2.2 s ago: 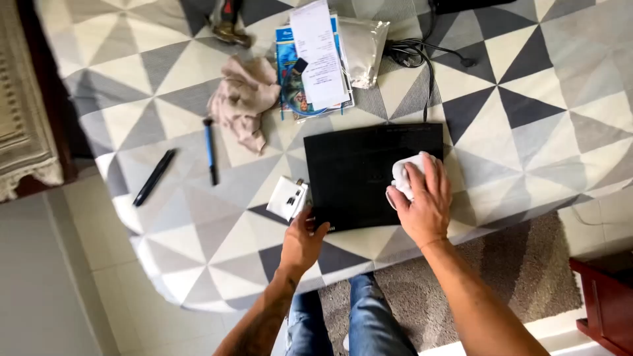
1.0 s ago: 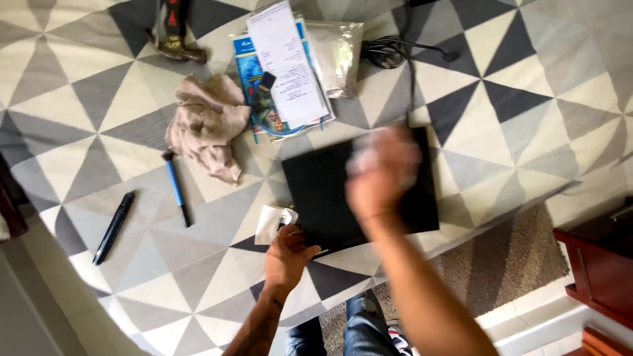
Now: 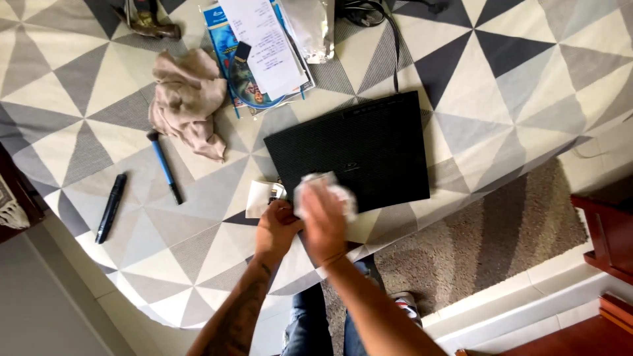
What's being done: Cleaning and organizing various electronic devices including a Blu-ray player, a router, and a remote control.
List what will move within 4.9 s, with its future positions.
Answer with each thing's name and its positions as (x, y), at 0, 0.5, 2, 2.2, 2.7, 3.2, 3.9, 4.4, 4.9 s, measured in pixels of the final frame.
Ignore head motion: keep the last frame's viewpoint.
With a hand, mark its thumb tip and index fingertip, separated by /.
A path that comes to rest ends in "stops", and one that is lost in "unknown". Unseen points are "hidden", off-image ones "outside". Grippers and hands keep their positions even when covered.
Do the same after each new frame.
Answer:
black Samsung Blu-ray player with power cord: (351, 158) (360, 182) hidden hidden hidden hidden hidden hidden hidden
white cleaning cloth: (324, 196) (349, 222) hidden hidden hidden hidden hidden hidden hidden
left hand: (307, 223)/(291, 207) (322, 217)/(307, 218) unknown
right hand: (309, 203)/(300, 190) (332, 226)/(327, 207) unknown

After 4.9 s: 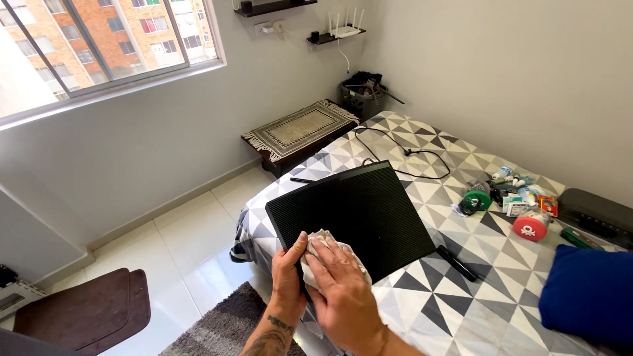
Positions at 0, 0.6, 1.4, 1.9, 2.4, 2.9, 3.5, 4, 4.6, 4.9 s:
black Samsung Blu-ray player with power cord: (350, 227) (353, 227) (339, 225) (375, 233) (366, 267) (377, 292) (365, 267) (374, 284) (361, 258) (328, 227)
white cleaning cloth: (328, 255) (394, 224) (444, 224) (434, 268) (436, 229) (380, 218) (332, 267) (358, 215) (408, 229) (403, 262)
left hand: (300, 235)/(307, 245) (305, 235)/(311, 241) (294, 235)/(299, 246) (259, 253)/(301, 239) (323, 286)/(329, 266) (336, 321)/(344, 279) (323, 304)/(329, 264) (332, 314)/(338, 273) (326, 288)/(328, 255) (298, 255)/(302, 235)
right hand: (311, 287)/(307, 253) (379, 238)/(385, 211) (432, 222)/(445, 212) (422, 244)/(422, 248) (409, 239)/(437, 212) (365, 226)/(370, 199) (319, 300)/(306, 270) (351, 238)/(350, 203) (398, 227)/(400, 221) (388, 258)/(388, 265)

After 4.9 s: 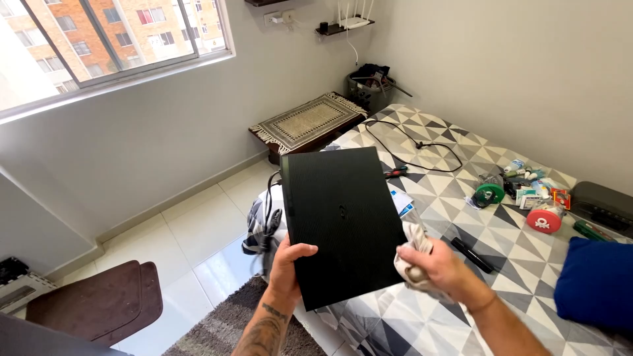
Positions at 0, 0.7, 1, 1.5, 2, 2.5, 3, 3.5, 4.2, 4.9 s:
black Samsung Blu-ray player with power cord: (342, 222) (369, 240) (377, 251) (388, 262) (382, 253) (366, 237) (372, 252) (351, 242) (339, 234) (348, 245)
white cleaning cloth: (417, 257) (422, 237) (402, 215) (374, 202) (361, 250) (376, 276) (356, 228) (413, 255) (412, 251) (411, 265)
left hand: (313, 250)/(315, 230) (320, 234)/(327, 245) (329, 236)/(338, 244) (337, 241)/(349, 250) (324, 232)/(337, 253) (310, 226)/(321, 245) (316, 236)/(333, 251) (298, 229)/(306, 255) (297, 231)/(306, 254) (311, 240)/(318, 269)
right hand: (403, 253)/(402, 261) (407, 235)/(405, 239) (376, 230)/(393, 198) (356, 220)/(357, 191) (348, 282)/(336, 252) (365, 302)/(355, 283) (343, 250)/(333, 227) (408, 259)/(415, 243) (384, 262)/(404, 267) (393, 284)/(411, 278)

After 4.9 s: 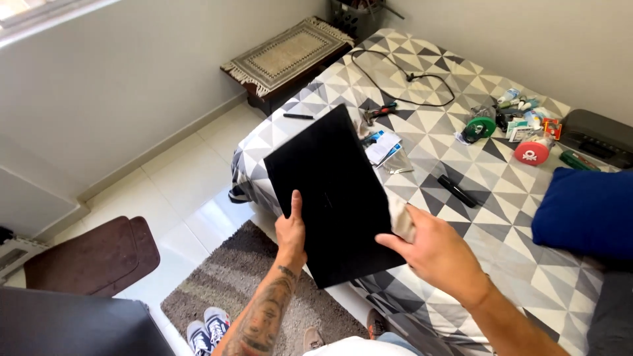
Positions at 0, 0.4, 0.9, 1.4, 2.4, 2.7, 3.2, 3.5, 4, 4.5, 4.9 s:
black Samsung Blu-ray player with power cord: (334, 198) (363, 197) (376, 207) (408, 236) (408, 234) (409, 243) (403, 233) (410, 248) (419, 252) (422, 257) (400, 240)
white cleaning cloth: (401, 218) (404, 173) (356, 193) (458, 163) (427, 218) (401, 233) (424, 221) (421, 235) (420, 233) (447, 247) (468, 217)
left hand: (295, 194)/(305, 223) (314, 197)/(325, 208) (323, 197)/(330, 219) (402, 234)/(378, 221) (378, 247)/(373, 232) (372, 256)/(373, 242) (382, 240)/(361, 237) (390, 257)/(386, 266) (407, 258)/(398, 259) (406, 262)/(397, 263) (384, 244)/(375, 239)
right hand: (381, 238)/(400, 230) (353, 210)/(378, 165) (334, 217)/(330, 193) (445, 174)/(460, 152) (435, 223)/(425, 214) (400, 238)/(387, 230) (431, 222)/(423, 218) (425, 235)/(420, 234) (412, 237)/(408, 230) (444, 249)/(446, 244) (467, 219)/(471, 212)

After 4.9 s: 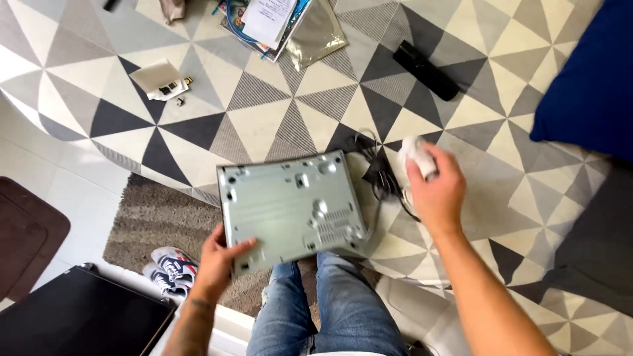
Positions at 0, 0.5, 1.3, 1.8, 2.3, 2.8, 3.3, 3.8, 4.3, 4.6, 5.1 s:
black Samsung Blu-ray player with power cord: (291, 211) (244, 206) (244, 206) (244, 206) (244, 206) (244, 206) (244, 206) (244, 206) (269, 205) (268, 205) (272, 289)
white cleaning cloth: (415, 161) (360, 182) (361, 196) (369, 235) (370, 204) (353, 280) (330, 264) (338, 234) (366, 282) (419, 243) (286, 208)
left hand: (250, 245)/(244, 219) (287, 250)/(274, 217) (362, 260)/(354, 258) (357, 306)/(348, 289) (336, 319)/(336, 298) (266, 244)/(263, 243) (240, 212)/(244, 225) (343, 234)/(323, 224) (254, 276)/(253, 238) (254, 239)/(250, 220) outside/(188, 281)
right hand: (412, 166)/(422, 149) (346, 180)/(360, 160) (308, 235)/(355, 210) (376, 265)/(371, 266) (362, 217)/(355, 247) outside (281, 341)/(298, 335) (275, 346)/(324, 257) (326, 326)/(331, 318) (362, 302)/(375, 266) (231, 327)/(249, 290)

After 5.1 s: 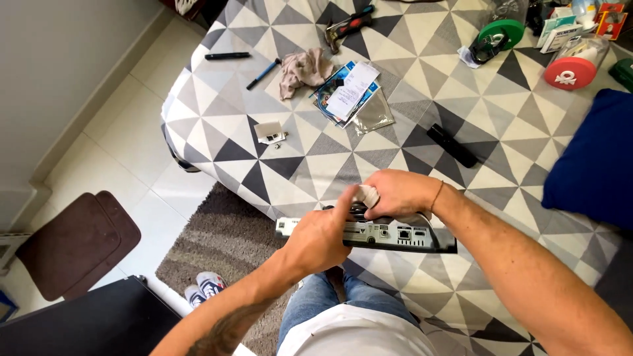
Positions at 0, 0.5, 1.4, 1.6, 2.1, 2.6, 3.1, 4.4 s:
black Samsung Blu-ray player with power cord: (368, 231) (350, 231) (302, 233) (289, 229) (139, 180) (20, 106) outside outside
white cleaning cloth: (368, 196) (438, 134) (401, 175) (401, 168) (401, 168) hidden hidden hidden
left hand: (341, 246)/(353, 188) (336, 233)/(329, 195) (261, 246)/(248, 229) (240, 249)/(232, 233) outside/(61, 189) outside outside outside
right hand: (365, 220)/(370, 209) (417, 135)/(440, 119) (383, 186)/(405, 163) (330, 215)/(314, 219) (177, 153)/(165, 162) (53, 81)/(44, 89) outside outside

